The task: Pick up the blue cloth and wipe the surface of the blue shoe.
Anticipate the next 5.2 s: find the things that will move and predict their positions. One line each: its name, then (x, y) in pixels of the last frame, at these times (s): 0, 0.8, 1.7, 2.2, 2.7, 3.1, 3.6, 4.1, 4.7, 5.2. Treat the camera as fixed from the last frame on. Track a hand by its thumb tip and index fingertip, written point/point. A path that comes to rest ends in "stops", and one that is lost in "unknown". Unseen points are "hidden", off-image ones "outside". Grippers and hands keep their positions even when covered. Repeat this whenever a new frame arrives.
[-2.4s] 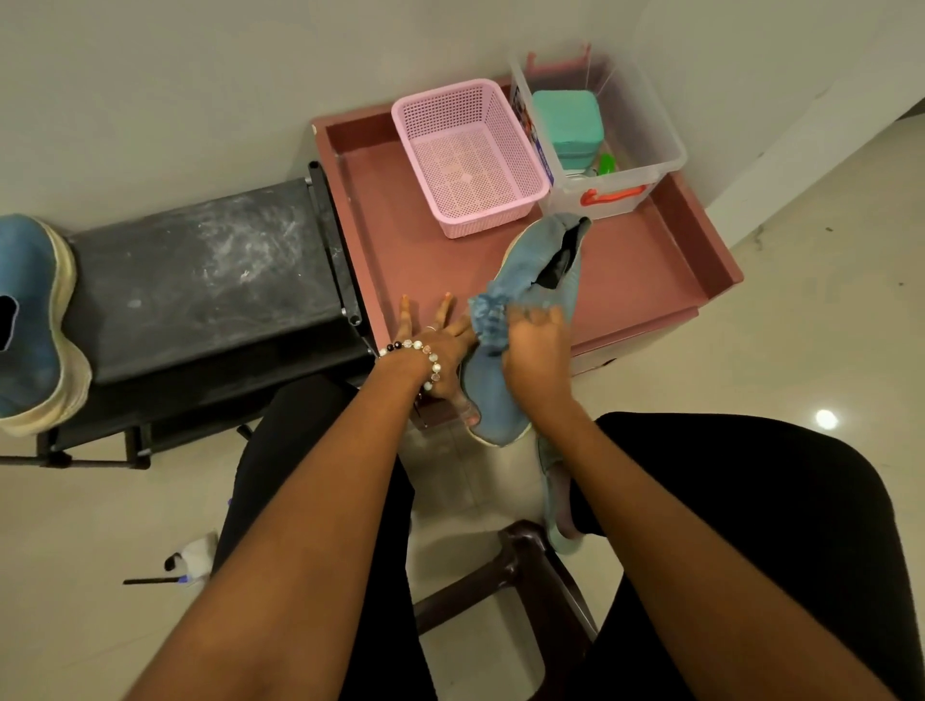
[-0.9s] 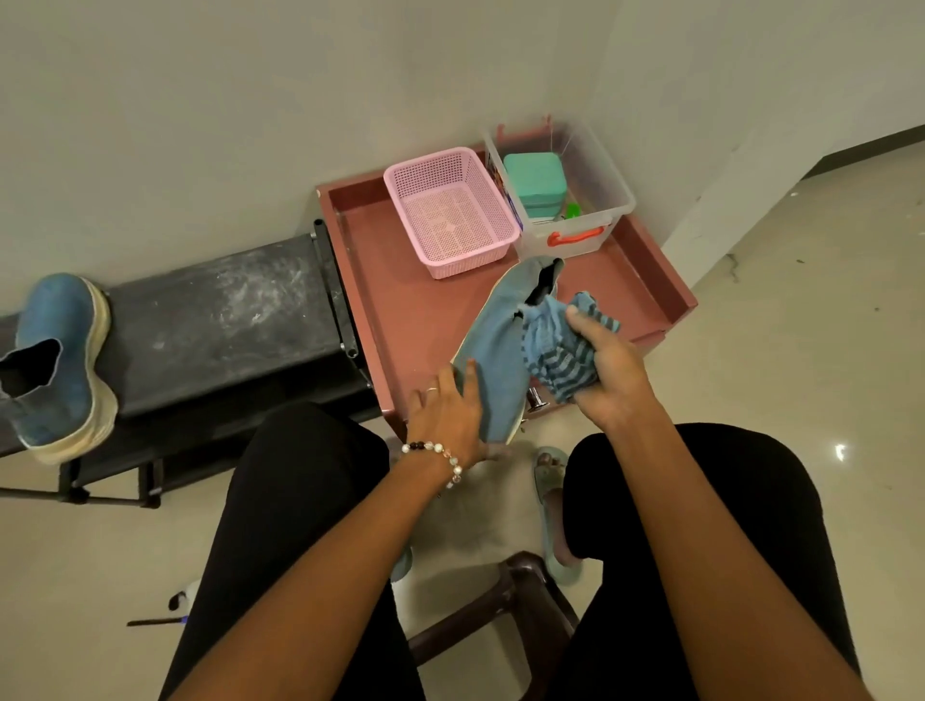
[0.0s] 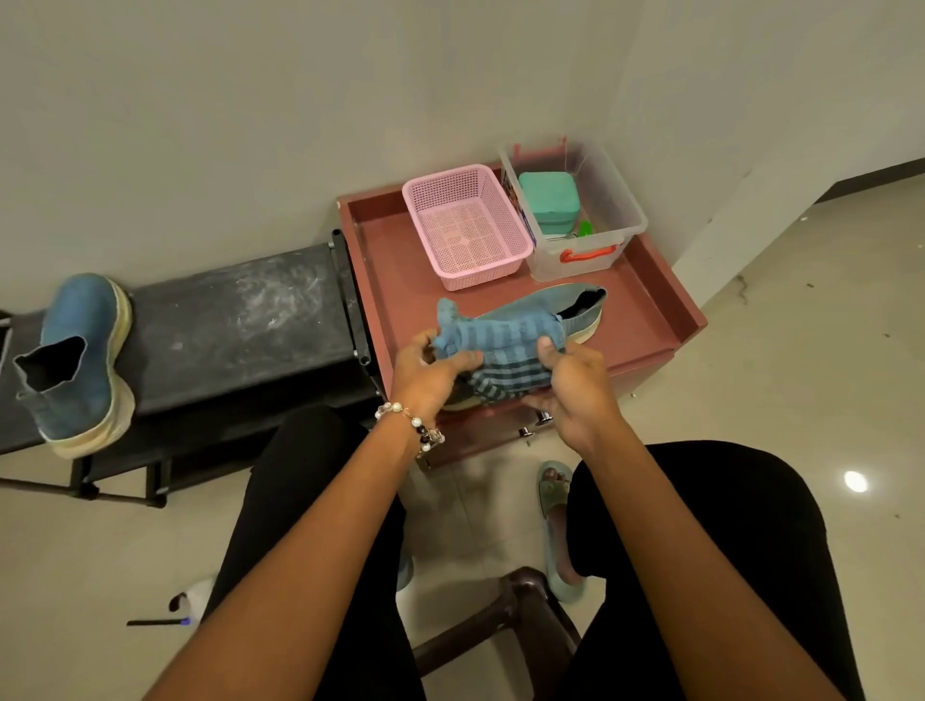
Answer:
blue slip-on shoe: (529, 327) (529, 327) (529, 327) (521, 328) (515, 324) (507, 337) (504, 335) (509, 332) (517, 326) (512, 321)
blue checked cloth: (499, 348) (509, 338) (508, 421) (472, 332) (478, 349) (515, 333) (518, 335) (502, 345) (479, 349) (464, 350)
left hand: (487, 356)/(462, 336) (519, 382)/(475, 273) (468, 353)/(455, 329) (444, 400)/(424, 349) (438, 399)/(434, 359) (458, 407)/(436, 352) (463, 407)/(437, 345) (460, 407)/(435, 343) (442, 398)/(430, 343) (436, 394)/(436, 354)
right hand: (538, 341)/(522, 338) (517, 353)/(523, 330) (514, 398)/(510, 388) (484, 381)/(484, 335) (460, 391)/(462, 368) (501, 366)/(503, 344) (529, 363)/(520, 331) (515, 368)/(498, 341) (459, 390)/(465, 359) (447, 397)/(451, 365)

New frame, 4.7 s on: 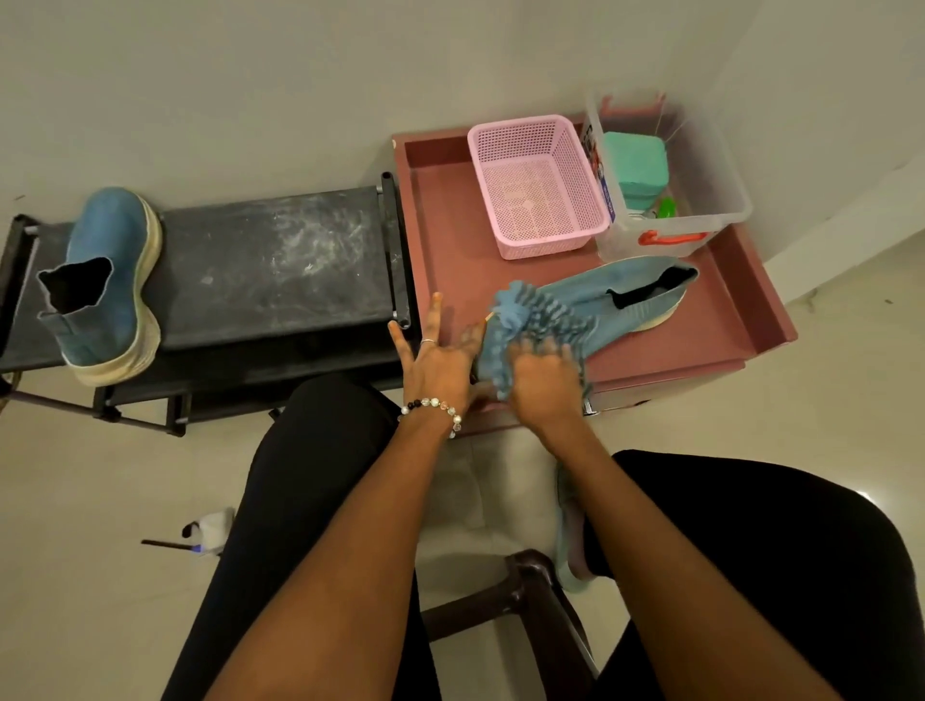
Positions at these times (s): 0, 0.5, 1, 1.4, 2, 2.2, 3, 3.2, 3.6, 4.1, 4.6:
blue checked cloth: (533, 331) (517, 330) (509, 337) (505, 345) (520, 324) (502, 358) (573, 331) (527, 338) (603, 325) (610, 337) (550, 358)
left hand: (485, 378)/(480, 317) (480, 373)/(485, 329) (453, 369)/(466, 367) (457, 362)/(467, 373) (466, 365)/(471, 359) (457, 356)/(463, 372) (510, 389)/(489, 324) (484, 368)/(479, 338) (509, 386)/(488, 324) (509, 387)/(487, 325) (501, 383)/(483, 341)
right hand: (506, 374)/(516, 340) (491, 379)/(499, 344) (498, 380)/(494, 339) (497, 374)/(489, 340) (492, 369)/(500, 314) (516, 409)/(489, 374) (589, 367)/(574, 319) (516, 406)/(516, 360) (608, 384)/(619, 354) (627, 368)/(627, 340) (593, 376)/(569, 349)

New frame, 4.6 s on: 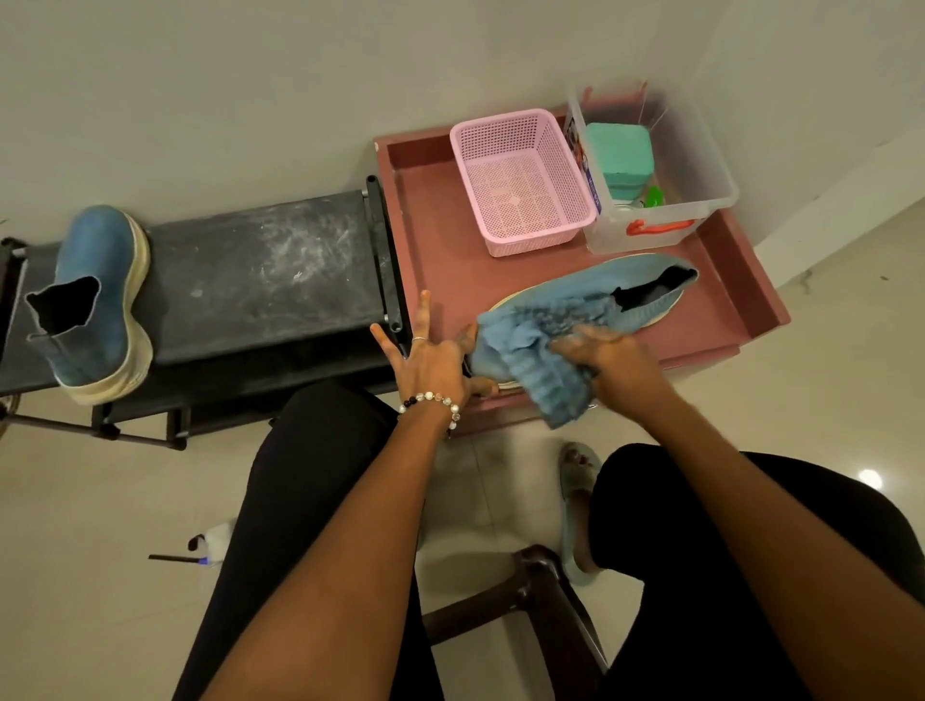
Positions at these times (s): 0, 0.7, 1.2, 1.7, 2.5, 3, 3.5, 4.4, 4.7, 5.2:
blue checked cloth: (543, 354) (605, 313) (573, 327) (544, 363) (596, 311) (618, 317) (634, 312) (588, 335) (567, 330) (592, 330)
left hand: (495, 382)/(475, 340) (503, 384)/(480, 323) (505, 382)/(480, 327) (479, 374)/(476, 329) (530, 389)/(525, 311) (508, 391)/(519, 309) (501, 378)/(519, 308) (500, 393)/(519, 311) (499, 378)/(523, 310) (495, 389)/(521, 310)
right hand: (586, 369)/(562, 344) (630, 344)/(626, 320) (610, 358)/(584, 324) (584, 376)/(553, 345) (589, 362)/(587, 326) (613, 356)/(600, 327) (619, 342)/(628, 310) (607, 374)/(567, 336) (528, 374)/(539, 337) (549, 363)/(561, 325)

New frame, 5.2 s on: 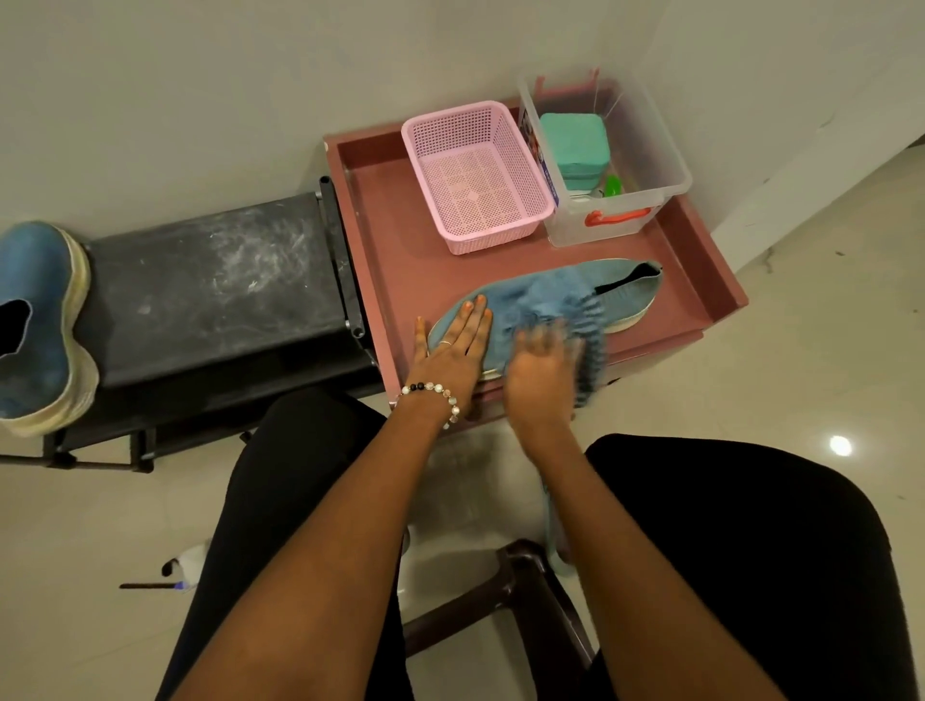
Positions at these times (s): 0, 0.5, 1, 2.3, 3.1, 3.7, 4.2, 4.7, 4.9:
blue checked cloth: (555, 324) (576, 310) (588, 306) (711, 351) (596, 310) (603, 304) (581, 304) (577, 295) (594, 302)
left hand: (463, 389)/(484, 308) (454, 379)/(482, 306) (457, 383)/(481, 304) (549, 369)/(563, 301) (512, 360)/(542, 296) (511, 382)/(536, 279) (527, 355)/(526, 272) (517, 369)/(526, 278) (513, 388)/(532, 280)
right hand: (514, 360)/(524, 320) (544, 351)/(554, 310) (569, 338)/(574, 299) (730, 339)/(735, 318) (568, 353)/(561, 320) (606, 341)/(601, 317) (533, 343)/(551, 301) (540, 352)/(543, 312) (613, 332)/(589, 293)

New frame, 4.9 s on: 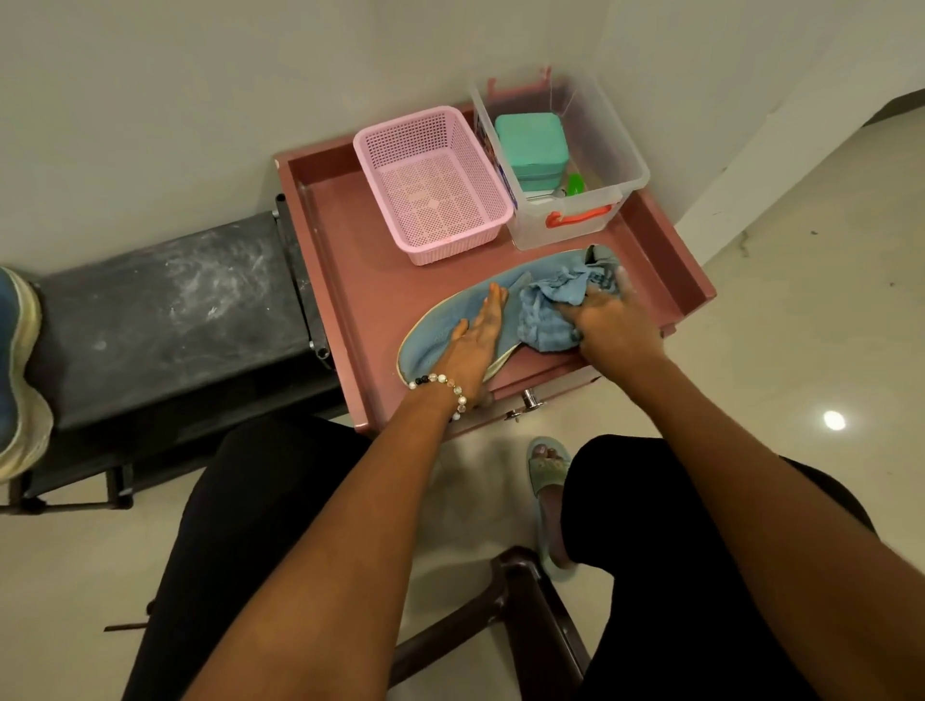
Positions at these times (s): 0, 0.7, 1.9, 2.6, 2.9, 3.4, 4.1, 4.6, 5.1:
blue slip-on shoe: (506, 311) (506, 312) (513, 323) (499, 325) stops
blue checked cloth: (561, 305) (541, 310) (701, 346) (570, 301) (566, 313) (632, 328) (570, 311) (591, 264) (608, 316)
left hand: (485, 398)/(495, 287) (484, 378)/(497, 288) (507, 358)/(522, 353) (541, 355)/(548, 278) (527, 353)/(537, 268) (537, 359)/(536, 265) (526, 346)/(532, 266) (539, 354)/(529, 270) (490, 383)/(491, 316)
right hand: (583, 334)/(555, 296) (531, 362)/(518, 335) (696, 324)/(707, 317) (583, 339)/(561, 301) (566, 350)/(550, 325) (651, 300)/(627, 286) (584, 324)/(559, 326) (562, 304)/(559, 278) (633, 313)/(610, 295)

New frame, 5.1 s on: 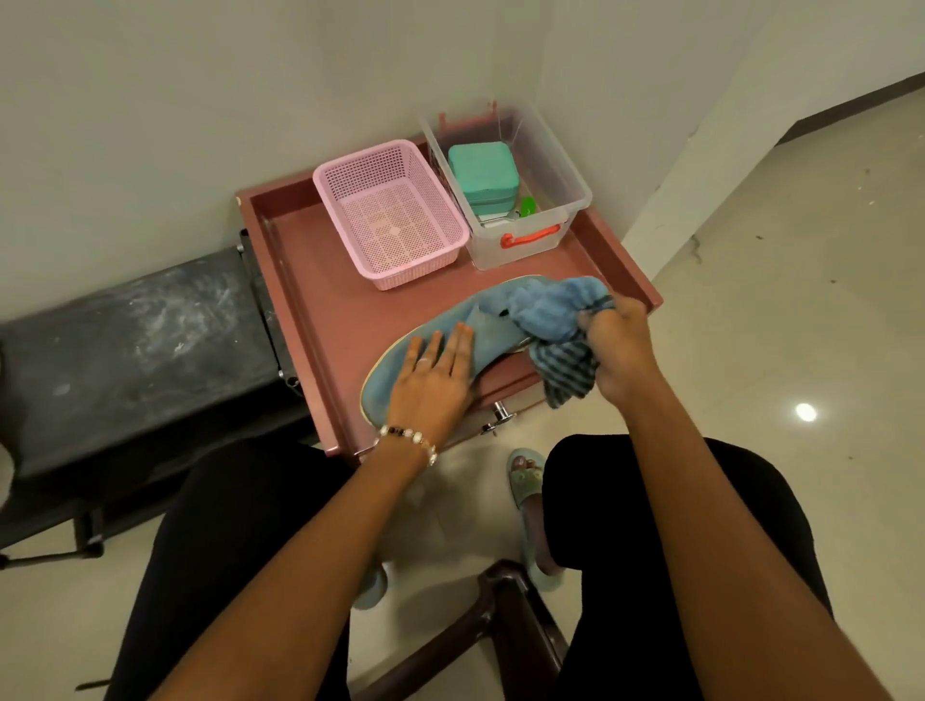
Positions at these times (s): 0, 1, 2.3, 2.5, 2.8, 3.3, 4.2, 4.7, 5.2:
blue slip-on shoe: (460, 344) (475, 308) (454, 332) (465, 330) (466, 315) (466, 312) (476, 314) (463, 332) (479, 336)
blue checked cloth: (561, 328) (446, 347) (519, 303) (557, 300) (478, 334) (579, 309) (431, 350) (507, 318) (466, 434)
left hand: (457, 400)/(454, 335) (389, 387)/(386, 331) (401, 389)/(394, 319) (403, 384)/(393, 316) (398, 380)/(385, 311) (397, 374)/(392, 309) (387, 382)/(396, 311) (403, 389)/(401, 320) (383, 379)/(397, 327)
right hand: (584, 324)/(562, 309) (432, 428)/(406, 358) (531, 336)/(527, 308) (564, 330)/(567, 284) (470, 388)/(473, 326) (585, 314)/(581, 304) (415, 415)/(394, 341) (517, 339)/(509, 304) (493, 404)/(471, 384)

